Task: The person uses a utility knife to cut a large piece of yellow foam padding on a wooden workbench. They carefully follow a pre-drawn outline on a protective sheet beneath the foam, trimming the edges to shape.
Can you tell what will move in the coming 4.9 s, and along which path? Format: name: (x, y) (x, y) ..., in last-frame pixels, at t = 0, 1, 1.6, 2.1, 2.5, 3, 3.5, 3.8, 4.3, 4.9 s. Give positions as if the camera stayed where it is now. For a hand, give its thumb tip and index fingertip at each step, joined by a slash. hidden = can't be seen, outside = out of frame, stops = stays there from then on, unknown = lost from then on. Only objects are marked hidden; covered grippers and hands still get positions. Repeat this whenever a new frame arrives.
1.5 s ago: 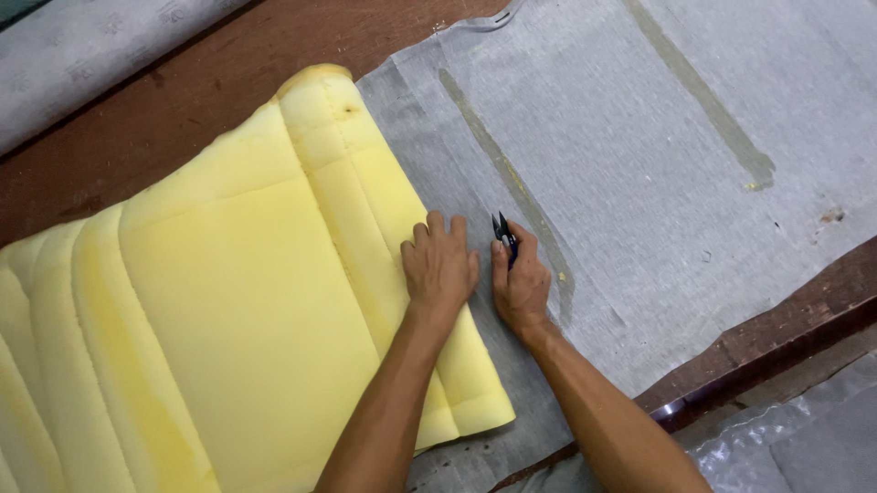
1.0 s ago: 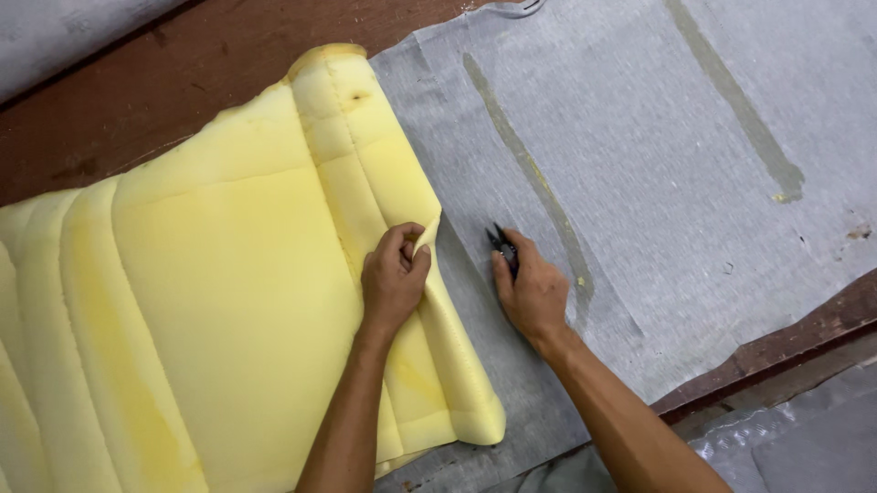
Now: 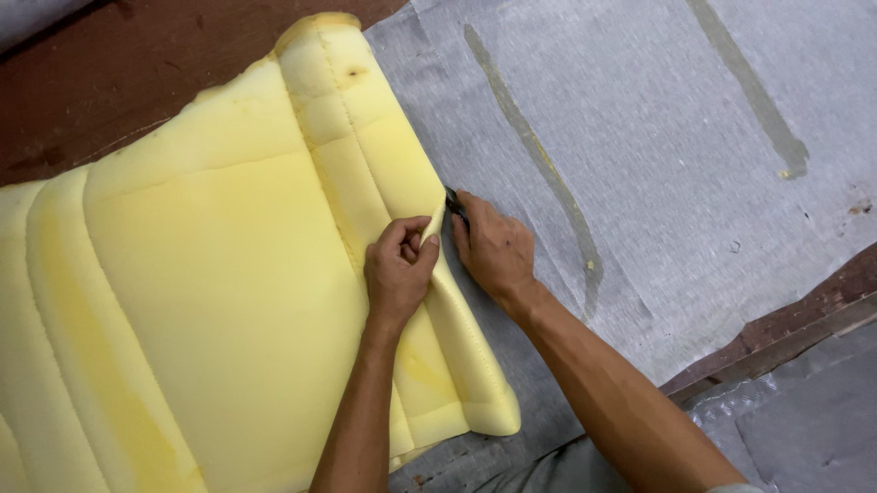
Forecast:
yellow foam padding: (236, 277) (244, 281) (249, 274) (250, 278) (247, 274) (248, 279) (248, 283) (250, 286) (255, 288) (240, 286)
black thread snips: (455, 207) (450, 194) (457, 196) (472, 189) (454, 190) (445, 173) (451, 184) (445, 171) (465, 155) (497, 181)
left hand: (434, 238)/(426, 223) (433, 240)/(428, 224) (426, 241)/(420, 225) (425, 243)/(418, 227) (422, 242)/(416, 227) (419, 248)/(414, 233) (409, 251)/(401, 232) (413, 253)/(404, 235) (412, 257)/(403, 236) (426, 187)/(403, 179)
right hand: (454, 218)/(460, 192) (449, 206)/(458, 187) (453, 208)/(463, 185) (465, 198)/(473, 180) (451, 202)/(460, 178) (444, 189)/(454, 170) (449, 197)/(460, 171) (443, 184)/(453, 160) (465, 163)/(473, 151) (487, 187)/(501, 164)

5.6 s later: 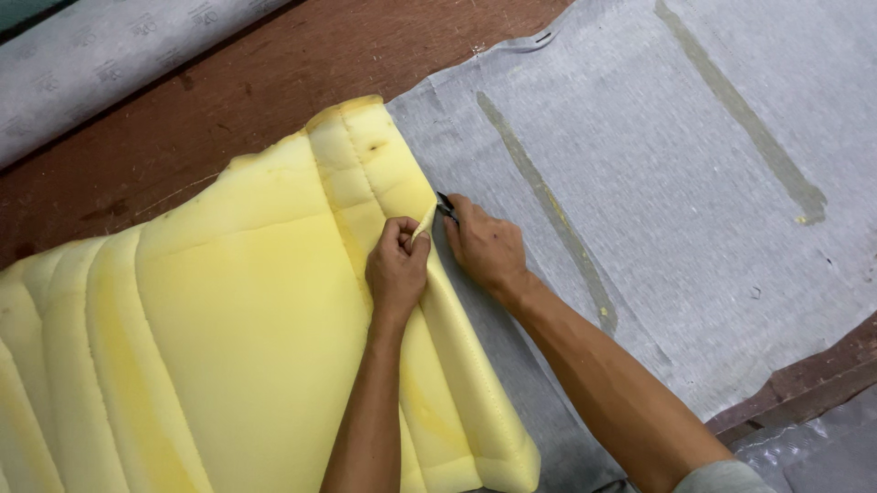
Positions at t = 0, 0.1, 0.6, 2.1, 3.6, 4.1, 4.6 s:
black thread snips: (447, 208) (445, 206) (456, 205) (446, 208) (452, 179) (437, 193) (436, 183)
left hand: (425, 234)/(416, 231) (426, 235)/(417, 233) (418, 235)/(412, 232) (411, 245)/(406, 239) (401, 252)/(397, 247) stops
right hand: (447, 220)/(453, 200) (446, 218)/(453, 201) (454, 218)/(463, 201) (446, 219)/(455, 199) (450, 190)/(456, 178) (435, 205)/(442, 181) (435, 197)/(444, 177)

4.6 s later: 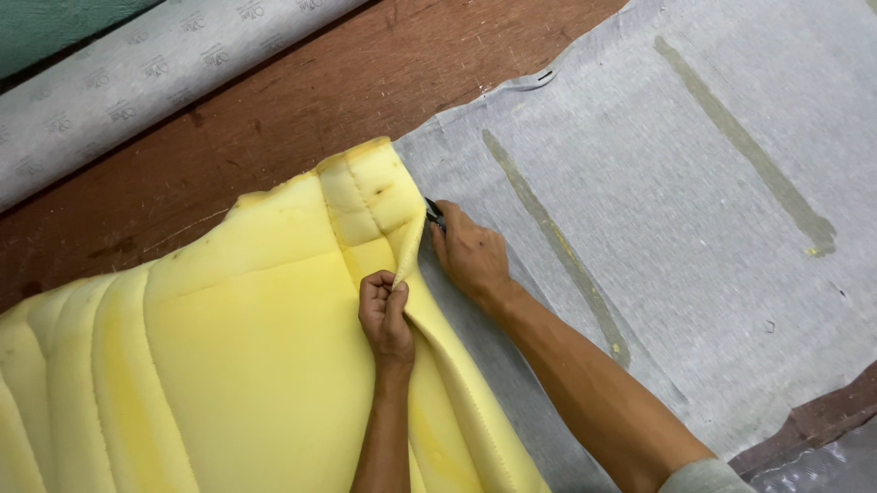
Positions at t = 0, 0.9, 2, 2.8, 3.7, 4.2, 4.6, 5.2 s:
black thread snips: (434, 214) (437, 214) (434, 216) (426, 202) (424, 196) stops
left hand: (400, 285)/(396, 280) (396, 288)/(391, 282) (391, 293)/(389, 286) (394, 297)/(390, 290) (383, 303)/(379, 293) stops
right hand: (433, 227)/(442, 207) (438, 225)/(443, 210) (434, 229)/(441, 206) (424, 214)/(432, 200) (423, 209)/(429, 189) stops

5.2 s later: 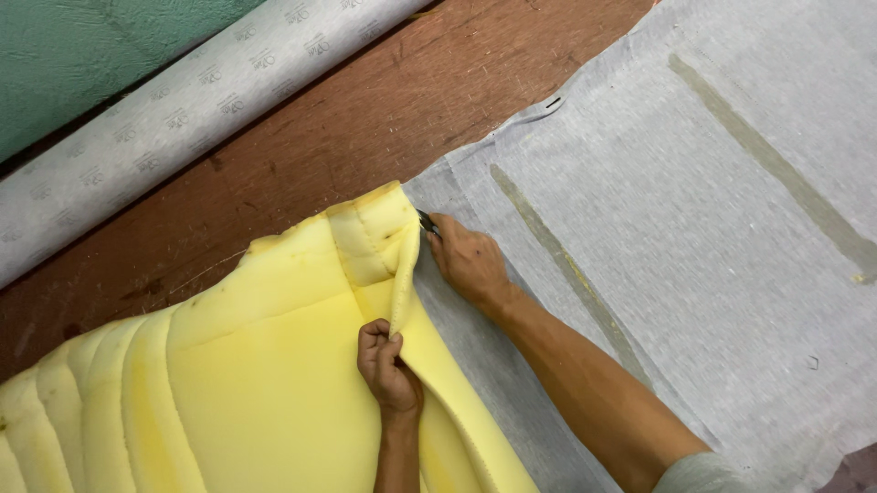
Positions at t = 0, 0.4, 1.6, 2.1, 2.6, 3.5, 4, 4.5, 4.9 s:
yellow foam padding: (278, 386) (279, 383) (242, 389) (240, 388) (239, 390) (240, 390) (232, 393) (254, 391) (249, 393)
black thread snips: (428, 223) (429, 220) (419, 240) (405, 223) (405, 224) (413, 229) (426, 221) (410, 224) (404, 220)
left hand: (395, 339)/(390, 329) (394, 340)/(391, 329) (375, 255)/(374, 244) (379, 256)/(377, 245) (378, 257)/(377, 246) (365, 261)/(364, 231) (404, 221)/(384, 206) (393, 218)/(384, 211) (394, 216)/(385, 212)
right hand: (429, 237)/(433, 219) (431, 234)/(434, 218) (419, 253)/(424, 231) (405, 236)/(409, 215) (406, 238)/(411, 218) (417, 238)/(420, 221) (420, 230)/(430, 210) (411, 237)/(414, 215) (409, 234)/(410, 215)

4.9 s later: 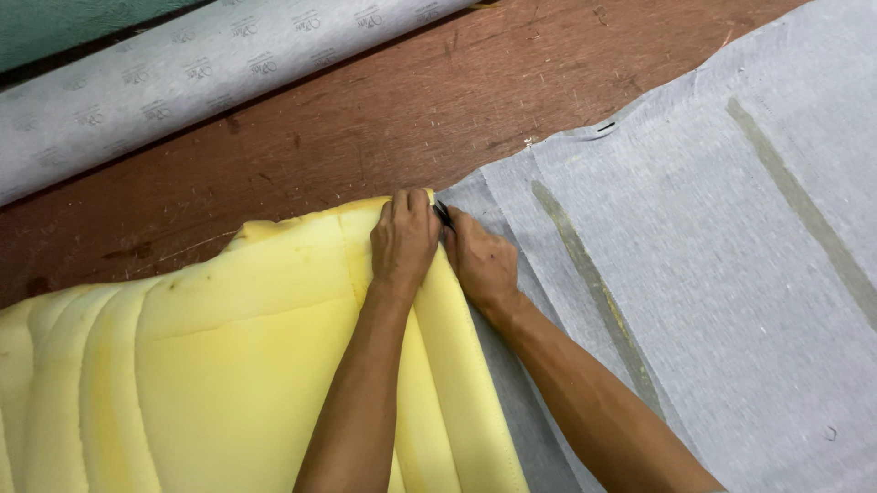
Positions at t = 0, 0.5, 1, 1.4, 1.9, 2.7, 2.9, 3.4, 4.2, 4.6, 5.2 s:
yellow foam padding: (254, 370) (253, 372) (255, 373) (255, 374) (258, 373) (254, 374) (255, 371) (258, 368) (266, 373) (236, 394) (257, 419)
black thread snips: (444, 215) (444, 212) (439, 209) (439, 207) (442, 209) (442, 210) (443, 212) (434, 214) (458, 192) (564, 296) (659, 353)
left hand: (432, 208)/(423, 203) (427, 208)/(416, 202) (425, 206)/(416, 201) (425, 207)/(417, 202) (431, 206)/(422, 196) (419, 201)/(412, 191) (425, 206)/(422, 191) (414, 199)/(410, 195) (397, 201)/(398, 205) (308, 252)/(308, 246) outside/(573, 445)
right hand: (447, 230)/(450, 211) (447, 225)/(449, 211) (441, 222)/(447, 203) (439, 221)/(447, 204) (440, 224)/(446, 206) (445, 224)/(449, 210) (443, 225)/(451, 204) (440, 231)/(444, 207) (452, 206)/(458, 193) (546, 304)/(571, 276) (644, 362)/(671, 341)

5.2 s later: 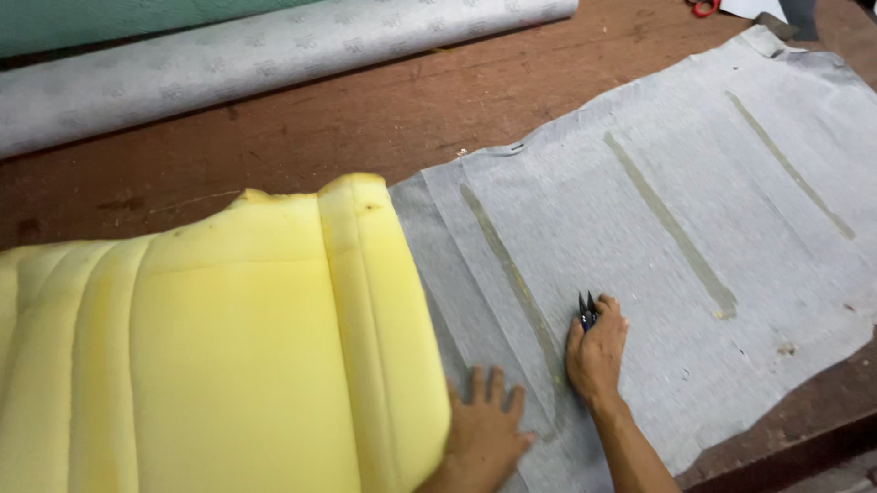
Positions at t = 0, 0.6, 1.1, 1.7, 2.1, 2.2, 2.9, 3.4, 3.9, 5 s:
yellow foam padding: (233, 356) (243, 404) (244, 412) (250, 408) (271, 410) (280, 409) (289, 399) (286, 400) (286, 403) (286, 408)
black thread snips: (588, 312) (622, 308) (622, 296) (544, 472) outside outside outside outside outside (519, 478)
left hand: (528, 441)/(517, 389) (497, 471)/(495, 438) outside/(484, 487) outside/(502, 486) outside outside/(508, 491) stops
right hand: (577, 320)/(597, 302) (607, 315)/(633, 295) (612, 301)/(633, 284) (536, 486)/(544, 441) outside/(547, 491) outside outside/(530, 487) outside/(532, 490) outside/(532, 481) (513, 487)/(522, 460)

